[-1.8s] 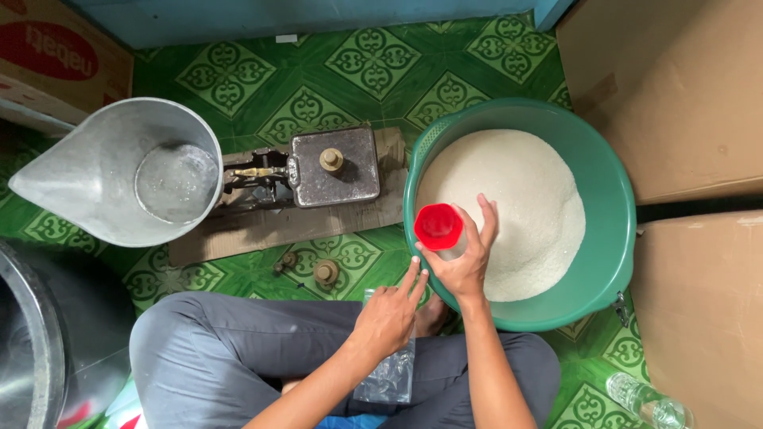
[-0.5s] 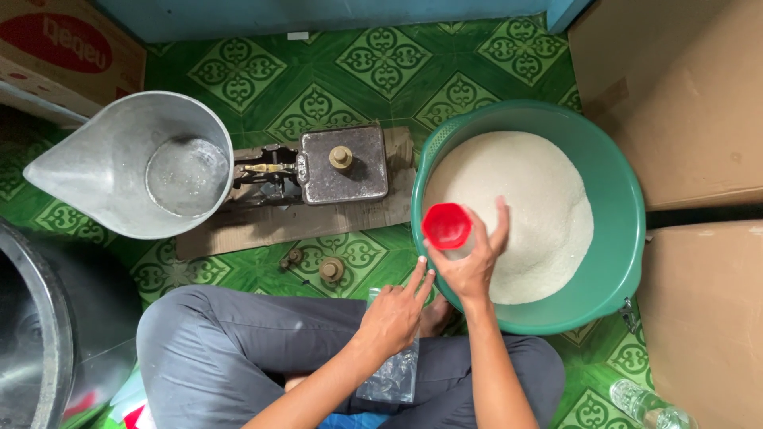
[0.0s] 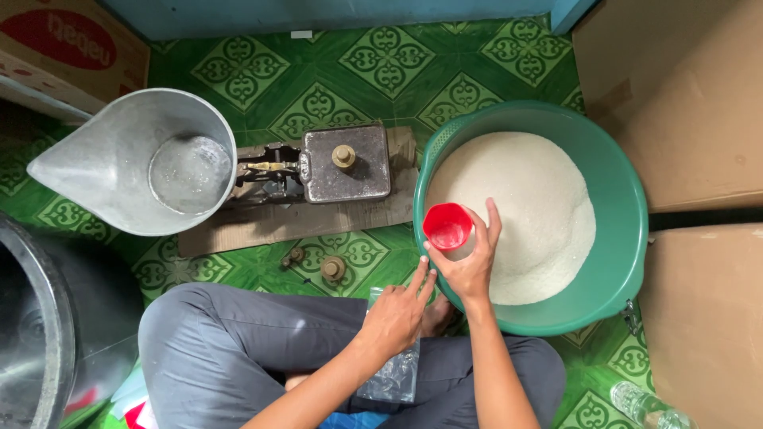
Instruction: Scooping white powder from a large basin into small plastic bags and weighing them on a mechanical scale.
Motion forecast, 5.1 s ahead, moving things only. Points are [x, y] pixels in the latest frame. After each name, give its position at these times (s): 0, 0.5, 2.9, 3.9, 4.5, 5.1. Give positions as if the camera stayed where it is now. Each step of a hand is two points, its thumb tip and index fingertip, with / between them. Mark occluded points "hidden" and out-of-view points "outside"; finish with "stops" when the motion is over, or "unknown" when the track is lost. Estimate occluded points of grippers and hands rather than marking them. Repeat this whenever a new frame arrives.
red plastic cup: [448, 229] [448, 230] [446, 239] [436, 245] [433, 245] [428, 248]
right hand: [429, 246]/[465, 210] [428, 248]/[462, 210] [416, 257]/[457, 215] [410, 265]/[447, 221] [409, 265]/[441, 220] [407, 267]/[439, 224]

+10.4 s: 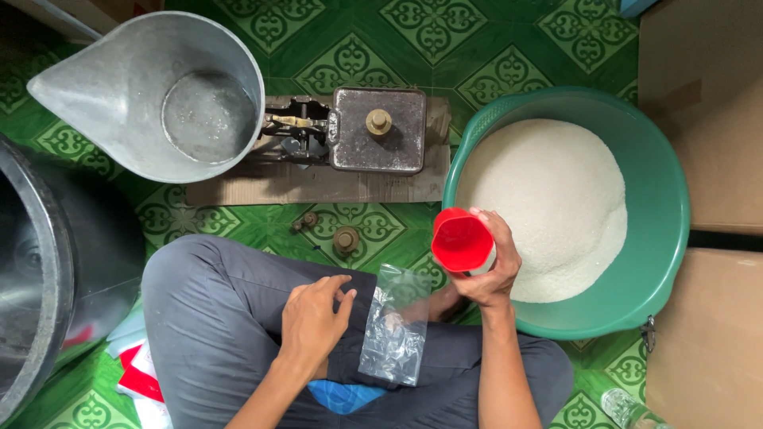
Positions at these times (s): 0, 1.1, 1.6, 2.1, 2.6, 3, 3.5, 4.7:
red plastic cup: [463, 241] [462, 242] [470, 233] [471, 227] [431, 279] [337, 379] outside outside
left hand: [348, 295]/[346, 281] [351, 299]/[348, 283] [351, 301]/[348, 285] [330, 318]/[321, 327] [312, 340]/[307, 343] [298, 417]/[258, 361] outside outside
right hand: [433, 254]/[479, 217] [437, 255]/[479, 220] [446, 240]/[492, 208] [445, 241]/[488, 206] [398, 297]/[447, 255] [312, 398]/[350, 344] outside outside

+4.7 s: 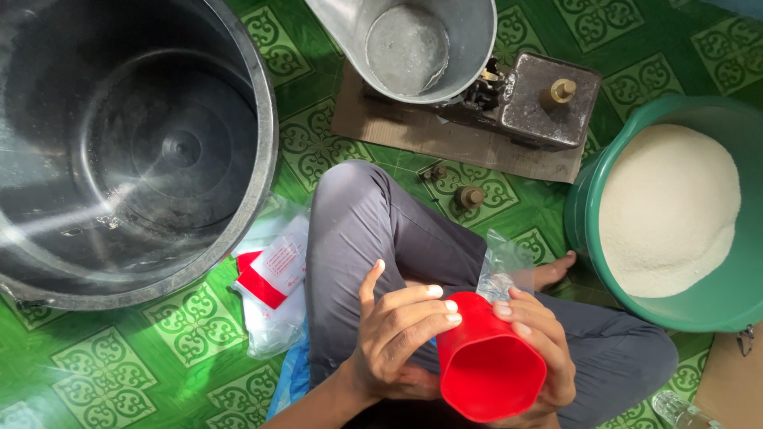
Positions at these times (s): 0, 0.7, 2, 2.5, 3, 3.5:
red plastic cup: [489, 360] [494, 362] [483, 314] [517, 315] [476, 183] [415, 130]
left hand: [460, 376]/[456, 319] [468, 371]/[462, 321] [464, 340]/[460, 280] [488, 341]/[507, 284] [458, 213]/[469, 156] [423, 157]/[405, 117]
right hand: [471, 349]/[513, 331] [479, 351]/[521, 335] [452, 338]/[497, 281] [479, 336]/[519, 284] [530, 297]/[536, 279] [513, 294]/[524, 282]

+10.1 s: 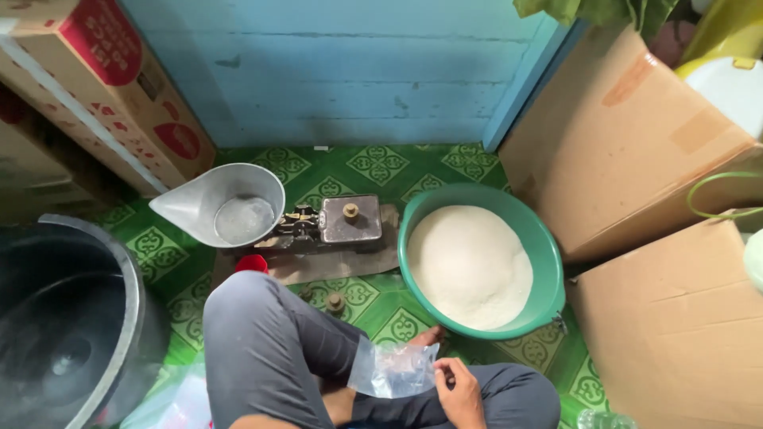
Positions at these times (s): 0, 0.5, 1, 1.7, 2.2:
small clear plastic bag: [393, 368] [363, 372] [317, 364] [367, 383] [360, 382]
right hand: [438, 372]/[435, 368] [392, 371]/[389, 365] [335, 360]/[333, 351] [414, 316]/[432, 312] [418, 300]/[429, 296]

